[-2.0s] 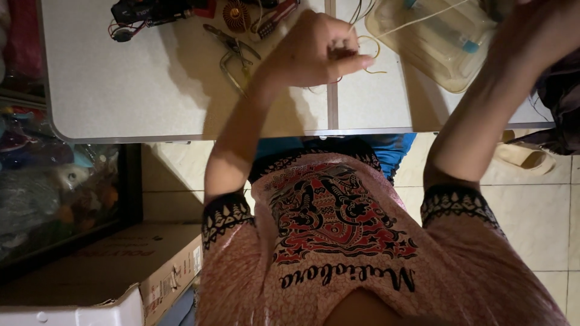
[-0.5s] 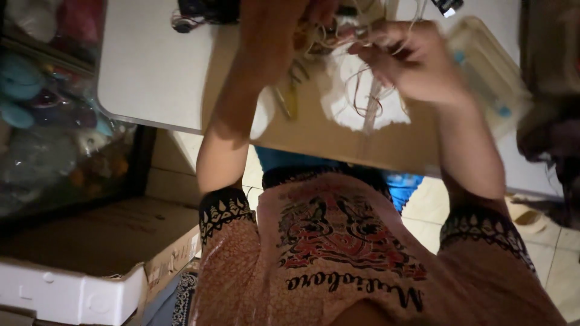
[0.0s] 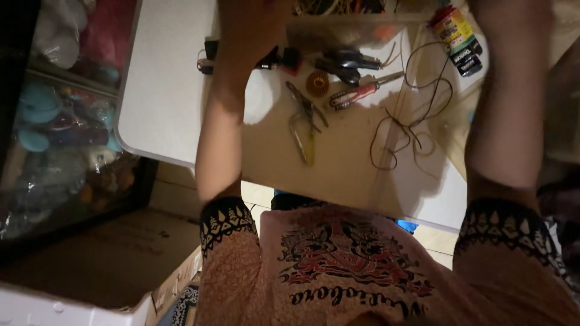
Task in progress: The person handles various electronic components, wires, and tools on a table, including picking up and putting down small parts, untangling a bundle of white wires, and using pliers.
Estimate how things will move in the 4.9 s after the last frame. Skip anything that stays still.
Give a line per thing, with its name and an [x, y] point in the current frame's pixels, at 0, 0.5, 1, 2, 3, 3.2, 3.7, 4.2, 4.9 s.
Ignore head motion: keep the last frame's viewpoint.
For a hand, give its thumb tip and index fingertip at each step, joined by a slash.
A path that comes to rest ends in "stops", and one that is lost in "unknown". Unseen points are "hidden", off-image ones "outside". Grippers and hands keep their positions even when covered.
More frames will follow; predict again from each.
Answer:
red and black wires: [408, 116] [408, 116] [408, 116] [408, 116] [399, 132] [402, 128] [413, 122] [416, 129] [417, 133]

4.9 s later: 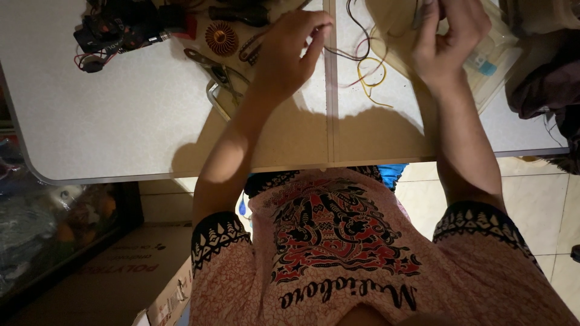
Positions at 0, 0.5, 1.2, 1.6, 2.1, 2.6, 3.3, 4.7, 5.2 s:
red and black wires: [358, 50] [358, 42] [355, 48] [352, 47] [350, 47] [375, 7] [356, 6] hidden hidden
left hand: [328, 31]/[332, 23] [331, 31]/[331, 11] [332, 41]/[332, 35] [333, 43]/[329, 20] [302, 16]/outside outside outside unknown
right hand: outside [415, 15]/[417, 12] [370, 57]/[363, 65] [347, 86]/[343, 55] [361, 63]/[371, 50] [456, 3]/[460, 12] [494, 13]/[496, 10] outside outside

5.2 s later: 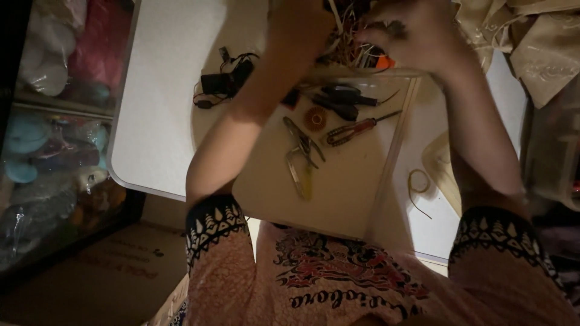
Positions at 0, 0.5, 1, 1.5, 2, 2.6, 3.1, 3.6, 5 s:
short yellow wire: [418, 186] [418, 186] [418, 186] [419, 173] [434, 183] [436, 177] [456, 147] [397, 107] hidden
right hand: [367, 39]/[373, 25] [453, 86]/[445, 66] [443, 159]/[439, 149] [456, 169]/[459, 164] [457, 180]/[458, 169] [436, 179]/[436, 175] [459, 170]/[458, 168] [384, 126]/[387, 119] unknown

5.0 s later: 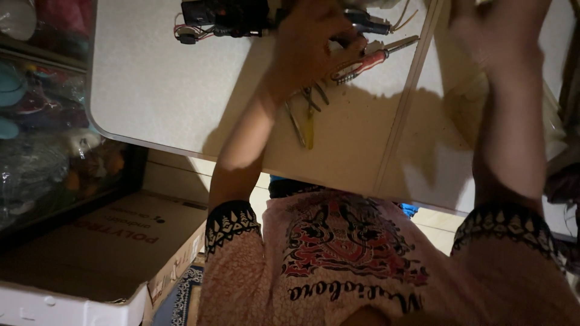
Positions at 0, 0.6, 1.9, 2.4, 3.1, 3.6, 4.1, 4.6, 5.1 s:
red-handled screwdriver: [368, 62] [380, 62] outside hidden hidden hidden hidden hidden hidden
metal pliers: [314, 94] [314, 94] [314, 94] [314, 94] [314, 94] [314, 94] [314, 94] [314, 94] [328, 77]
left hand: [366, 43]/[351, 32] [348, 85]/[344, 63] [427, 121]/[442, 107] [475, 137]/[480, 127] [453, 118]/[462, 106] [394, 116]/[387, 110] [328, 101]/[306, 75] [313, 90]/[308, 63] [308, 70]/[322, 58]

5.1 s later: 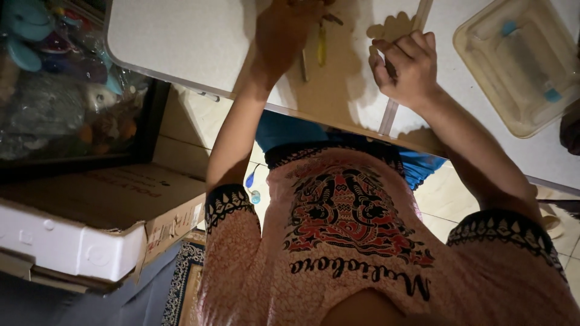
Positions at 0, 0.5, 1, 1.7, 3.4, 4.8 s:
yellow-handled screwdriver: [322, 45] [361, 46] [391, 44] [414, 31] [398, 40] hidden
metal pliers: [324, 14] [357, 11] [352, 21] [346, 28] hidden [355, 12]
left hand: [308, 14]/[322, 1] [343, 30]/[355, 26] [343, 38]/[348, 33] [336, 34]/[340, 32] [341, 28]/[336, 28] outside
right hand: [382, 59]/[379, 47] [357, 57]/[357, 68] [399, 44]/[388, 58] [441, 40]/[438, 48] [399, 39]/[394, 38] outside

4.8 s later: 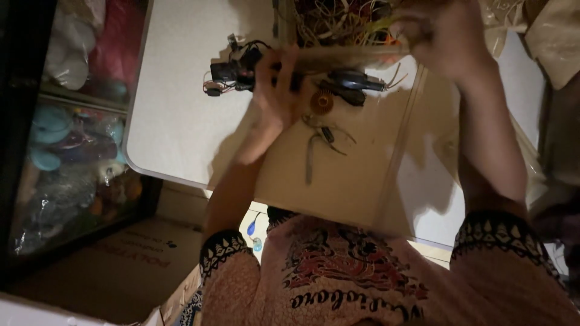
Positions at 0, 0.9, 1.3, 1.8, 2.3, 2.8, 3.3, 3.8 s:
clear plastic box of wires: [349, 29] [356, 34] [350, 50] hidden hidden hidden hidden hidden
black wired electronic assembly: [237, 71] [237, 71] [237, 71] [237, 71] [250, 71] [263, 71] [275, 71] [277, 76]
left hand: [305, 75]/[294, 49] [307, 83]/[291, 50] [306, 83]/[294, 55] [297, 103]/[296, 96] [295, 148]/[280, 146] [285, 122]/[276, 114] [291, 75]/[271, 72] [275, 86]/[279, 81]
right hand: [408, 24]/[396, 17] [447, 17]/[434, 39] [416, 111]/[414, 113] [386, 130]/[394, 131] [373, 131]/[382, 128] [370, 126]/[373, 117] [367, 127]/[367, 119] [369, 117]/[370, 113]

